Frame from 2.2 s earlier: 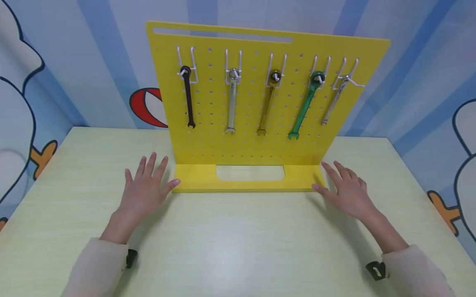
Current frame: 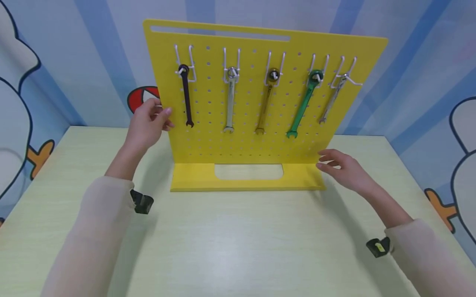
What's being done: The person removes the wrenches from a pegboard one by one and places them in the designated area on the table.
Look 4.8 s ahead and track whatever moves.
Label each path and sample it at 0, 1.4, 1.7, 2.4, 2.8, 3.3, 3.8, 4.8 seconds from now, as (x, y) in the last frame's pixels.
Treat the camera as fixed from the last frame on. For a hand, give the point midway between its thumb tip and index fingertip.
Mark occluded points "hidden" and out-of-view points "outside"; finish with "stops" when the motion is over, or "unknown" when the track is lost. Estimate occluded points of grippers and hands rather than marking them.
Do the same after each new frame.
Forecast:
small silver wrench: (332, 99) (332, 99) (333, 100) (333, 103) (339, 107) (343, 110) (346, 115) (342, 126)
left hand: (176, 110) (173, 100) (173, 100) (175, 101) (176, 101) (173, 103) stops
right hand: (311, 157) (327, 108) (323, 107) (323, 109) (327, 111) (331, 114) (336, 118) (333, 129)

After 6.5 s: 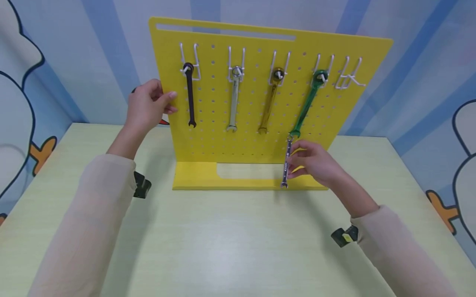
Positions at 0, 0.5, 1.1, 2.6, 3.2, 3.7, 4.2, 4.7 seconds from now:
small silver wrench: (287, 162) (273, 169) (257, 178) (210, 212) (204, 216) stops
right hand: (283, 157) (270, 163) (255, 170) (212, 201) (207, 204) (209, 204) (211, 200) (216, 194)

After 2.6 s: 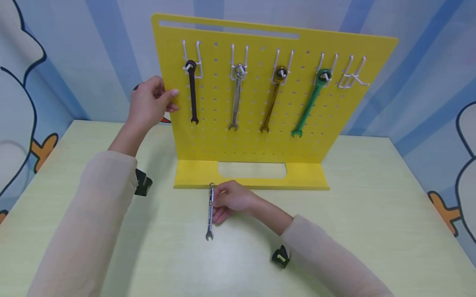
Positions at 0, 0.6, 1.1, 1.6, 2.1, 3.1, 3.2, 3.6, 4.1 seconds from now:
right hand: (213, 200) (208, 203) (210, 203) (212, 198) (217, 193) (229, 177) (231, 176) (237, 171) (246, 164)

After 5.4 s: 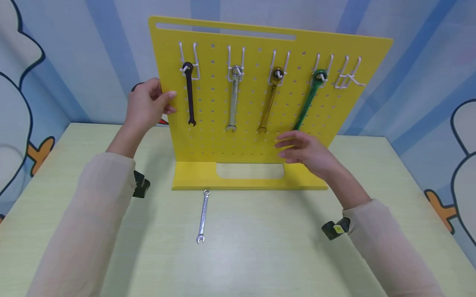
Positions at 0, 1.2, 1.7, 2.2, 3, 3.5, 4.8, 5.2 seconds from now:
green ratchet wrench: (307, 104) (307, 104) (307, 104) (307, 106) (308, 111) (308, 112) (310, 117) (312, 117)
right hand: (274, 147) (300, 124) (301, 116) (300, 115) (301, 111) (302, 111) (305, 116) (306, 117)

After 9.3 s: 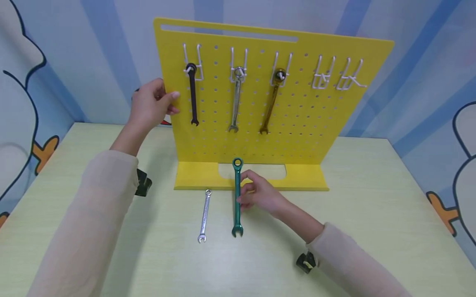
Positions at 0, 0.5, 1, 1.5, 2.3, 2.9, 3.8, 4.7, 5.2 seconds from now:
green ratchet wrench: (237, 197) (231, 208) (228, 218) (225, 228) stops
right hand: (237, 187) (231, 196) (229, 206) (225, 214) (226, 215) (226, 211) (232, 201) (240, 180) (250, 159)

